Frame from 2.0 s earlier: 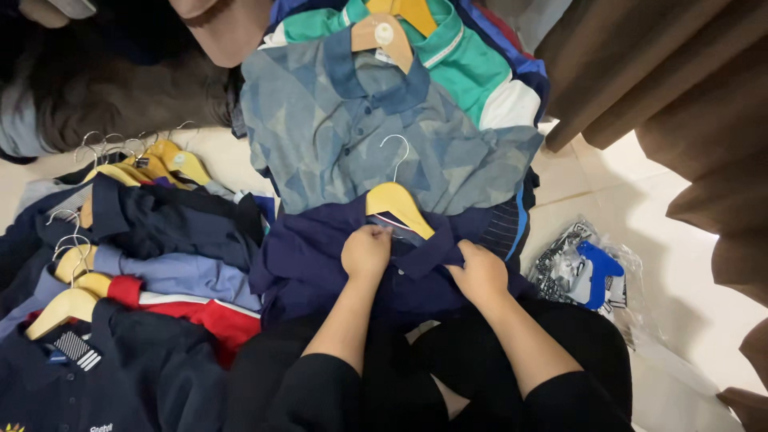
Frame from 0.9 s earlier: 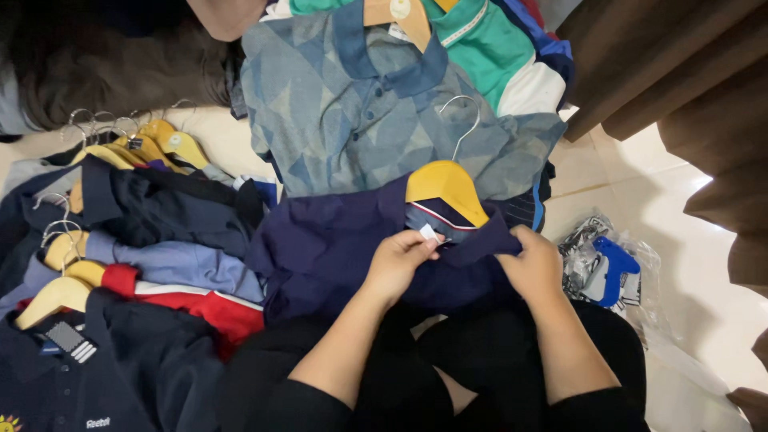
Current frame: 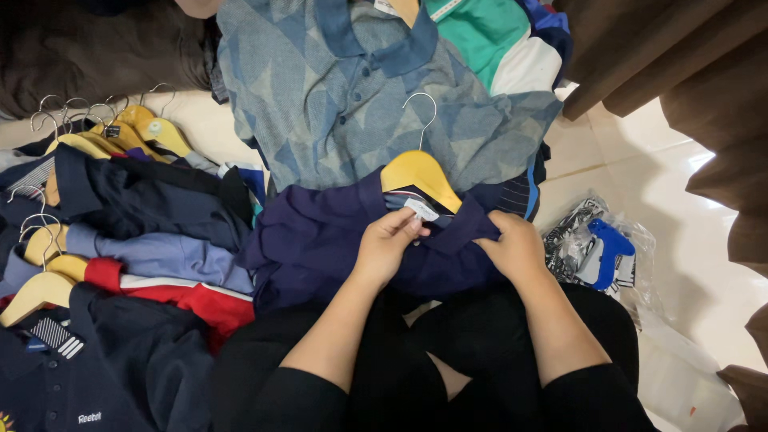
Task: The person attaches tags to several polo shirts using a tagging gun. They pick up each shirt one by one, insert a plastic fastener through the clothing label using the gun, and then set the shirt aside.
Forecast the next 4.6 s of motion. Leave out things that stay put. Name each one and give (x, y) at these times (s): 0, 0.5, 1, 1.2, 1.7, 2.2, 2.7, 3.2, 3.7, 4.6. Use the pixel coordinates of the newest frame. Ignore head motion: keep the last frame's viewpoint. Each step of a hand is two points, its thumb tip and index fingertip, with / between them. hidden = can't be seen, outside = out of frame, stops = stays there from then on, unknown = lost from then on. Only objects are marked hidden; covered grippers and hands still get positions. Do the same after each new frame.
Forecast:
left hand: (419, 230)/(420, 215) (419, 225)/(421, 219) (416, 223)/(418, 218) (419, 227)/(417, 222) (422, 232)/(410, 236) (417, 229)/(415, 224) (417, 225)/(415, 227) (415, 228)/(409, 231) (404, 239)/(405, 239) (379, 222)/(381, 221)

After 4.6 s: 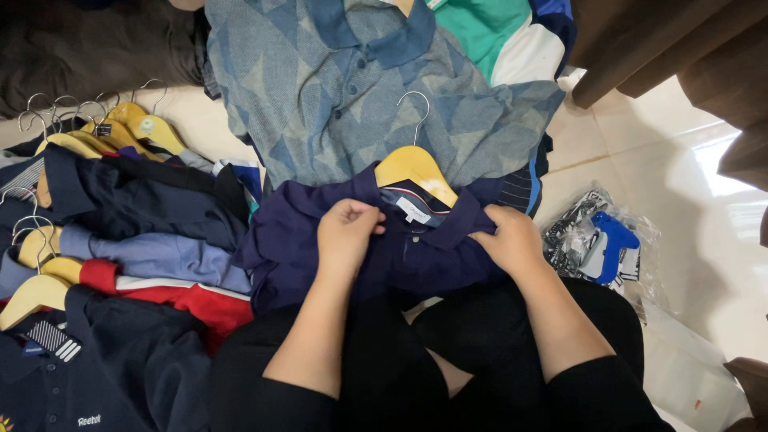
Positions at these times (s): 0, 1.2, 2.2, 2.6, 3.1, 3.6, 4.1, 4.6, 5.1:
dark purple polo shirt on yellow hanger: (374, 242) (366, 241) (357, 241) (368, 239) (377, 236) (367, 238) stops
left hand: (378, 219)/(380, 218) (423, 226)/(428, 231) (404, 231)/(403, 235) (401, 226)/(402, 228) (420, 227)/(416, 224) (413, 229)/(408, 230) (412, 229)/(410, 234) (410, 220)/(412, 225) (410, 218)/(410, 212)
right hand: (474, 240)/(485, 229) (479, 237)/(483, 226) (620, 214)/(625, 214) (653, 269)/(649, 260) (631, 281)/(638, 288) (624, 275)/(624, 282) (625, 273)/(623, 273) (619, 280)/(625, 276) (654, 265)/(658, 266)

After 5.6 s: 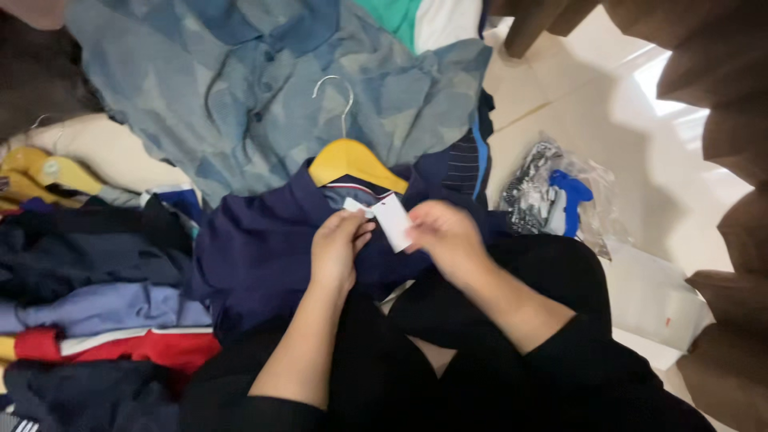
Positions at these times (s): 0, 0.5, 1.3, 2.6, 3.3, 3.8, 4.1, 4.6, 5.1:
dark purple polo shirt on yellow hanger: (312, 246) (315, 243) (314, 244) (317, 248) (293, 256) (294, 250) (293, 250) (288, 251) (286, 250)
blue tagging gun: (568, 199) (568, 199) (568, 199) (568, 205) (416, 226) (412, 224) (411, 221) (410, 225) (404, 225)
black and white striped hang tag: (392, 222) (372, 234) (363, 235) (363, 236) (359, 236) (364, 232) (362, 229) (354, 219) (350, 221)
right hand: (408, 238)/(410, 227) (378, 250)/(383, 253) (366, 258)/(362, 258) (553, 215)/(585, 214) (401, 247)/(408, 236) (388, 240)/(403, 243) (391, 238)/(404, 247) (396, 240)/(407, 235) (388, 239)/(403, 241)

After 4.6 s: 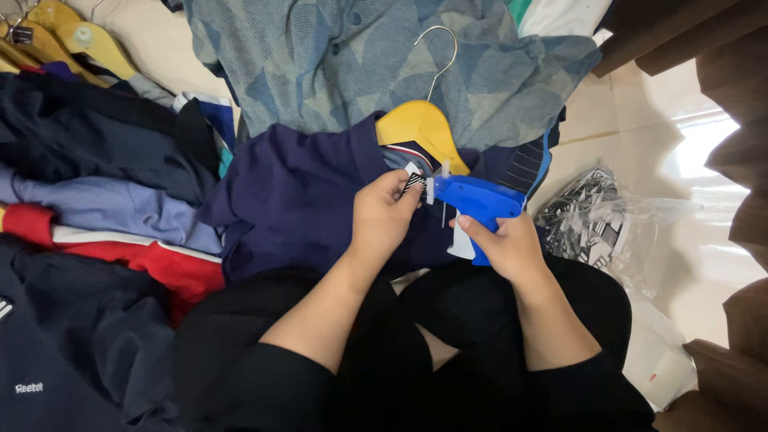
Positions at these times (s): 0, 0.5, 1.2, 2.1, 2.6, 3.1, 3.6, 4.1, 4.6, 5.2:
dark purple polo shirt on yellow hanger: (334, 202) (333, 200) (333, 202) (334, 203) (345, 204) (345, 205) (392, 211) (575, 163) outside outside
blue tagging gun: (478, 212) (473, 210) (477, 205) (477, 205) (676, 192) (610, 239) stops
black and white striped hang tag: (413, 188) (411, 190) (417, 210) (429, 221) (419, 203) (422, 207) (420, 191) (650, 82) outside outside
left hand: (419, 193)/(419, 187) (415, 196)/(420, 190) (415, 192)/(420, 185) (420, 197)/(423, 192) (410, 187)/(414, 191) (412, 199)/(413, 175) (381, 188)/(385, 173) (397, 252)/(388, 251) unknown
right hand: (458, 223)/(467, 222) (451, 220)/(463, 226) (486, 211)/(463, 207) (493, 201)/(466, 207) (674, 200)/(697, 219) (626, 202)/(631, 208) (525, 209)/(551, 193) outside unknown

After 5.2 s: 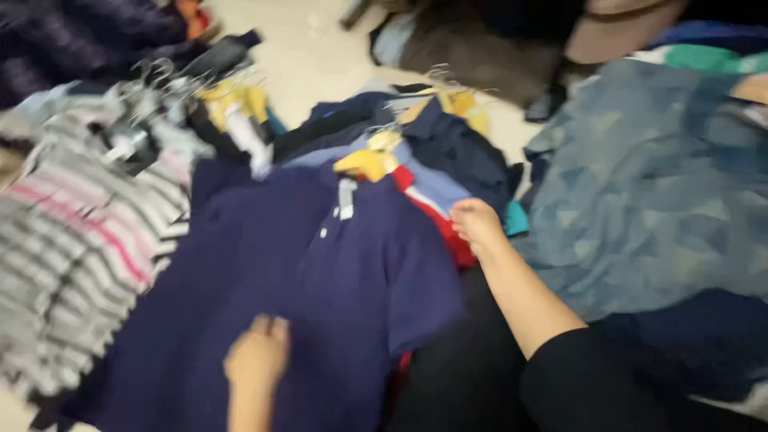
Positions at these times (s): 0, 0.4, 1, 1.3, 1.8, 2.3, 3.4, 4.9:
dark purple polo shirt on yellow hanger: (282, 294) (381, 232) stops
blue-grey patterned polo shirt on wooden hanger: (654, 198) (654, 198) (660, 198) (669, 290) (646, 274) (663, 277) (638, 286) (624, 278)
left hand: (282, 328)/(271, 333) (555, 263)/(566, 249) (603, 232)/(602, 222) (612, 257)/(608, 223) (629, 323)/(658, 295) (692, 303)/(705, 292) (670, 265)/(661, 263) (660, 294)/(656, 296)
right hand: (452, 218)/(455, 215) (665, 237)/(675, 234) (701, 271)/(700, 296) outside outside outside (766, 344)/outside (697, 293)/(690, 294)

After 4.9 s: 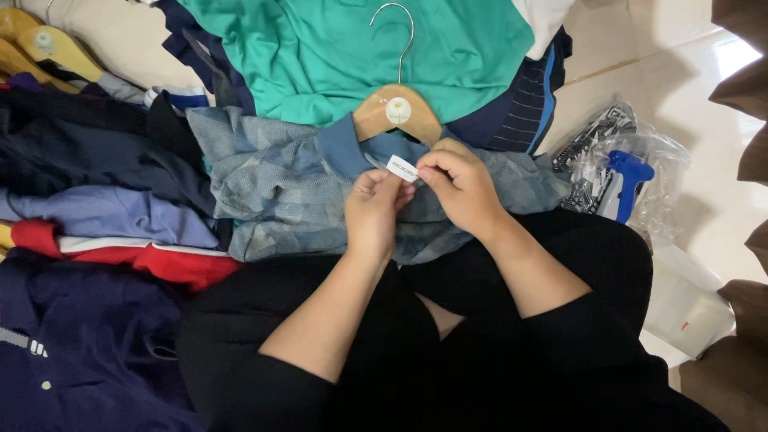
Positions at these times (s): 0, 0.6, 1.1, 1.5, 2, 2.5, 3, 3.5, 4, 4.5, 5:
left hand: (402, 179)/(401, 181) (409, 176)/(409, 184) (413, 179)/(416, 188) (413, 182)/(418, 173) (417, 181)/(417, 180) (420, 181)/(423, 181) (409, 172)/(415, 169) (406, 171)/(398, 147) (410, 172)/(408, 156) (425, 180)/(419, 171) (420, 176)/(419, 170)
right hand: (421, 171)/(417, 177) (420, 170)/(417, 176) (431, 164)/(428, 172) (437, 164)/(428, 171) (432, 163)/(425, 173) (421, 172)/(424, 166) (562, 109)/(554, 120) (520, 126)/(521, 122) (423, 176)/(424, 159) (428, 174)/(424, 161) (428, 179)/(429, 174)

